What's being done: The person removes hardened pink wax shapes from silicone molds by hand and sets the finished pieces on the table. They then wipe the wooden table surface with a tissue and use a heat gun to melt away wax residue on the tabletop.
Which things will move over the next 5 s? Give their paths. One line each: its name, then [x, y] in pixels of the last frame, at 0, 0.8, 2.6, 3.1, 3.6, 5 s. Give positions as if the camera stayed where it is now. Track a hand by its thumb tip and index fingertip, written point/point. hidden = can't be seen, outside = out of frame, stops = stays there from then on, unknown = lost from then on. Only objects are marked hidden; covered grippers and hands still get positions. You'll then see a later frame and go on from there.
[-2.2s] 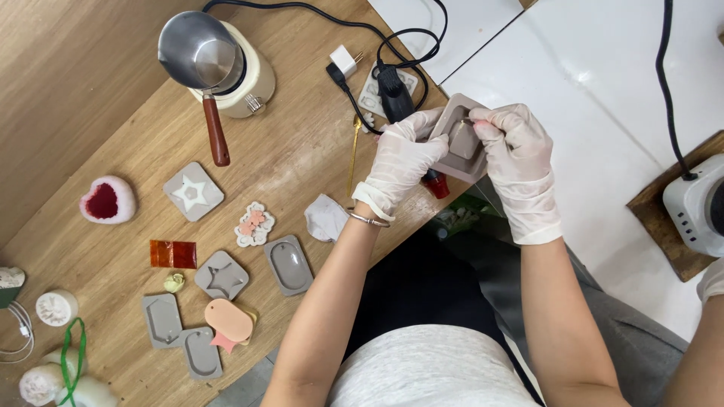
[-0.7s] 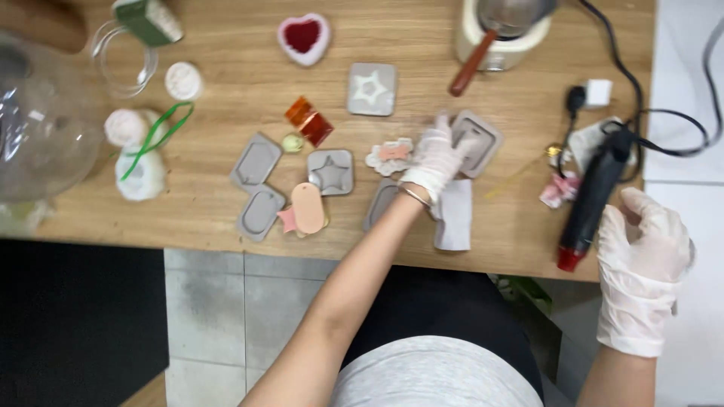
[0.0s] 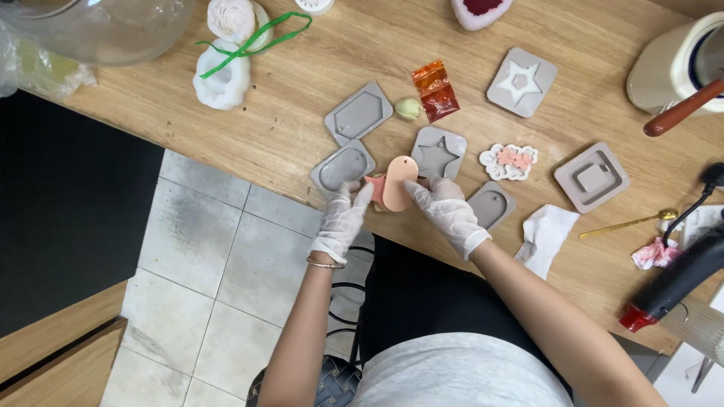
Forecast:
stack of peach, pink and yellow wax shapes: [396, 184] [421, 179] outside outside hidden hidden
small pink wax flowers: [515, 159] [515, 159] [515, 159] [515, 159] [515, 159] [643, 266]
left hand: [370, 188]/[362, 185] [413, 200]/[404, 175] unknown
right hand: [406, 186]/[418, 188] [426, 193]/[441, 171] outside outside outside [681, 268]/[675, 256]

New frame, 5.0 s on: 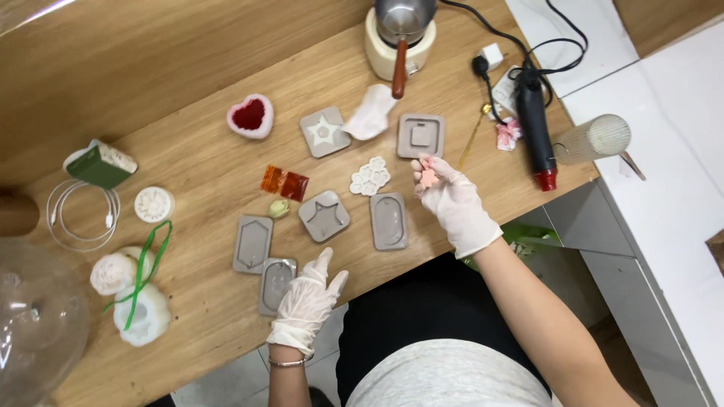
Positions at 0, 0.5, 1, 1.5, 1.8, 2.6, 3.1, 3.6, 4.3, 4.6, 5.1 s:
gray square-cavity silicone mold: [421, 136] [421, 136] [421, 136] [421, 136] [421, 118] [361, 219] [348, 214] [351, 212] [344, 217] stops
small pink wax flowers: [428, 175] [573, 186] [612, 152] [594, 132] stops
gray oval-cavity silicone mold: [388, 222] [388, 222] [388, 222] [388, 222] [388, 222] [342, 222] [344, 233] stops
gray oval-cavity silicone mold: [276, 286] [276, 286] [276, 286] [276, 286] [276, 286] [276, 286] [242, 272] [267, 261] [297, 250] [314, 264] [337, 269]
gray hexagon-cavity silicone mold: [252, 244] [252, 244] [252, 244] [252, 244] [252, 244] [252, 244] [252, 244] [252, 244] [282, 239] [330, 197] [385, 141]
empty gray star silicone mold: [324, 216] [324, 216] [324, 216] [324, 216] [324, 216] [281, 219] [259, 276] [264, 279] [291, 268] [304, 279] [334, 286]
left hand: [343, 274]/[326, 250] [429, 241]/[412, 217] [464, 268]/[435, 251] [435, 213]/[410, 201] [417, 125]/[386, 114] [284, 225]/[259, 227] [251, 281]/[235, 284] [256, 283]/[242, 288] [276, 269]/[264, 265] [286, 286]/[282, 275] [322, 303]/[306, 295]
right hand: [432, 161]/[425, 158] [612, 165]/[582, 161] [641, 128]/[638, 129] [641, 131]/[644, 117] [611, 178]/[607, 172] [363, 215]/[362, 205] [347, 220]/[348, 204] [351, 217]/[351, 197] [338, 231]/[339, 176] [327, 195]/[310, 191] [373, 177]/[360, 166]

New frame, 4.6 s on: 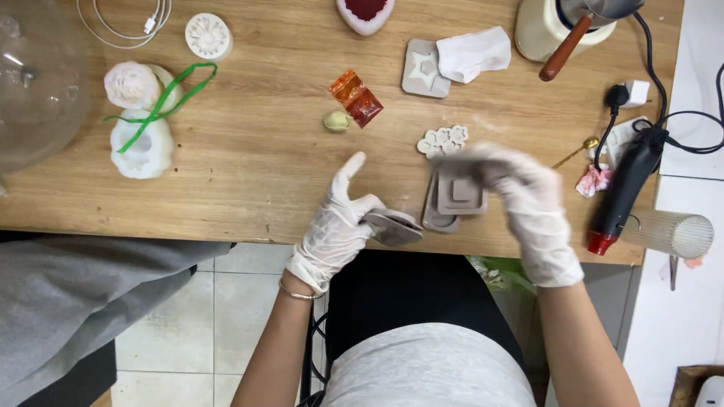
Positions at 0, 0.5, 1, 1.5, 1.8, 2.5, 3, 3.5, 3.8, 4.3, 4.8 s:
gray square-cavity silicone mold: [462, 190] [462, 190] [462, 190] [462, 190] [462, 190] [535, 220] [504, 211] [387, 179] [400, 180] [402, 116] [540, 158]
gray oval-cavity silicone mold: [440, 203] [440, 203] [440, 203] [440, 203] [440, 203] [532, 265] hidden hidden hidden hidden hidden
gray oval-cavity silicone mold: [398, 218] [412, 235] [441, 253] [451, 259] [471, 251] [522, 232] [475, 214] hidden hidden hidden [478, 185]
gray hexagon-cavity silicone mold: [469, 167] [539, 147] [501, 146] [497, 154] [512, 167] [583, 214] [524, 218] [624, 209] [605, 191] [598, 183] [578, 212]
empty gray star silicone mold: [391, 230] [404, 253] [433, 275] [449, 279] [472, 234] [515, 246] [478, 247] [382, 203] [387, 203] [382, 148] [485, 206]
left hand: [373, 225]/[380, 213] [388, 261]/[377, 242] [416, 275]/[404, 271] [440, 284]/[429, 274] [464, 233]/[446, 225] [517, 256]/[509, 235] [483, 242]/[488, 218] [375, 194]/[381, 181] [373, 198]/[385, 188] [384, 154]/[382, 148] [487, 203]/[486, 179]
right hand: [495, 170]/[479, 152] [508, 173]/[504, 154] [483, 176]/[479, 158] [509, 185]/[497, 164] [533, 182]/[520, 165] [599, 191]/[592, 176] [542, 197]/[556, 183] [680, 200]/[690, 193] [644, 192]/[662, 171] [645, 185]/[643, 166] [626, 194]/[627, 177]

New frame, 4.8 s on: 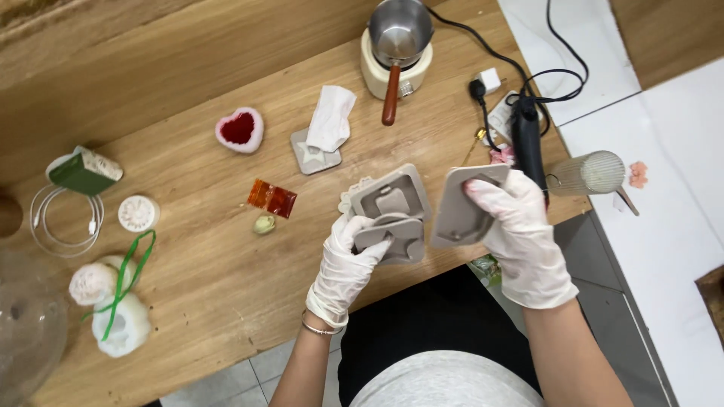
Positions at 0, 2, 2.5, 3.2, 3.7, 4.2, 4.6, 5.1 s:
white tissue: [330, 118] [330, 118] [330, 118] [330, 118] [330, 118] [330, 118] [302, 107] [263, 185]
white flower silicone mold: [353, 194] [353, 194] [353, 194] [353, 194] [355, 178] [327, 215] [313, 225] [313, 225]
left hand: [388, 239]/[377, 222] [485, 278]/[466, 252] [549, 271]/[532, 250] [394, 285]/[367, 277] [363, 199]/[336, 172] [338, 224]/[311, 206] [325, 134]/[305, 101] [287, 203]/[284, 188]

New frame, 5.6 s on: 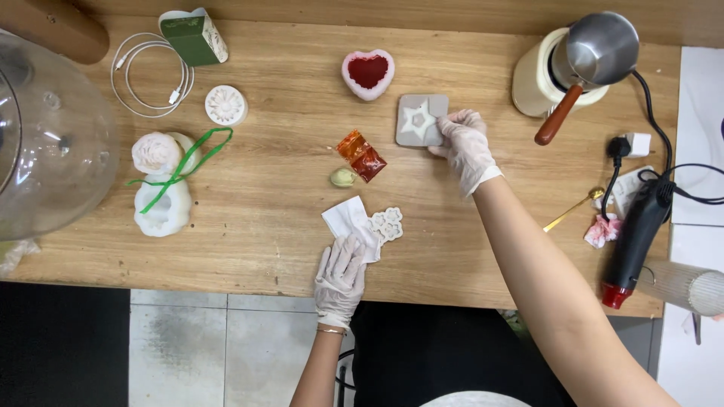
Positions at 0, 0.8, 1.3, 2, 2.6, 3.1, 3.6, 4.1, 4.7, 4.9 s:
white tissue: [351, 226] [352, 223] [367, 230] [500, 237] [627, 231] stops
gray star mold filled with white wax: [422, 120] [432, 70] stops
black heat gun with red nozzle: [638, 241] [638, 241] [639, 223] [609, 228] outside outside outside outside outside outside
black plug with white adapter: [629, 146] [629, 146] [629, 146] [629, 146] [629, 146] [567, 84] [535, 59] stops
white rectangular patterned mold: [629, 189] [629, 189] [629, 189] [629, 189] [629, 189] [629, 189] [630, 193] outside outside hidden
left hand: [362, 263]/[361, 245] [361, 263]/[364, 242] [367, 262]/[370, 246] [500, 283]/[496, 238] [637, 211]/[636, 201] [649, 147]/[652, 137] [651, 217]/[646, 164] outside outside unknown
right hand: [438, 116]/[448, 120] [557, 208]/[558, 197] [647, 196]/[680, 189] [628, 210]/[698, 196] outside outside outside outside outside outside

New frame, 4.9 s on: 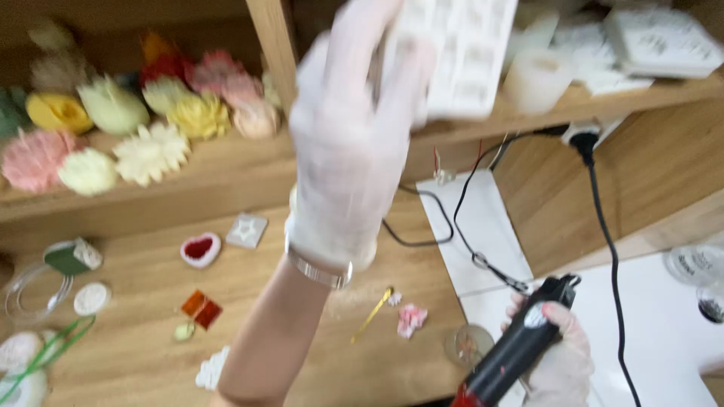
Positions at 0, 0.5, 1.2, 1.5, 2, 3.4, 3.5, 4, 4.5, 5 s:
black heat gun with red nozzle: [518, 345] [532, 351] [536, 346] [546, 350] [554, 359] outside outside outside outside outside
crumpled pink-stained tissue: [412, 320] [412, 320] [400, 297] [395, 320] [387, 365] hidden hidden hidden hidden hidden
small white wax piece: [395, 298] [395, 298] [395, 298] [395, 298] [395, 298] [395, 298] [395, 298] [473, 283] hidden hidden
ribbed glass cup: [468, 345] [468, 345] [468, 345] [468, 345] [468, 345] [468, 345] [468, 345] [468, 345] [456, 304] [517, 285]
left hand: [409, 82]/[373, 14] [388, 200]/[379, 170] [397, 317]/[412, 282] [402, 312]/[394, 309] [389, 364]/[386, 363] outside/[457, 405] [447, 349]/[447, 340] [415, 299]/[419, 295] [473, 326]/[448, 283] [525, 314]/[494, 269]
right hand: [550, 314]/[534, 298] [568, 326]/[556, 307] [574, 320]/[559, 298] [583, 324]/[568, 304] [590, 342]/[577, 324] outside outside/[670, 404] [663, 401]/[636, 372] [659, 406]/[631, 373] outside

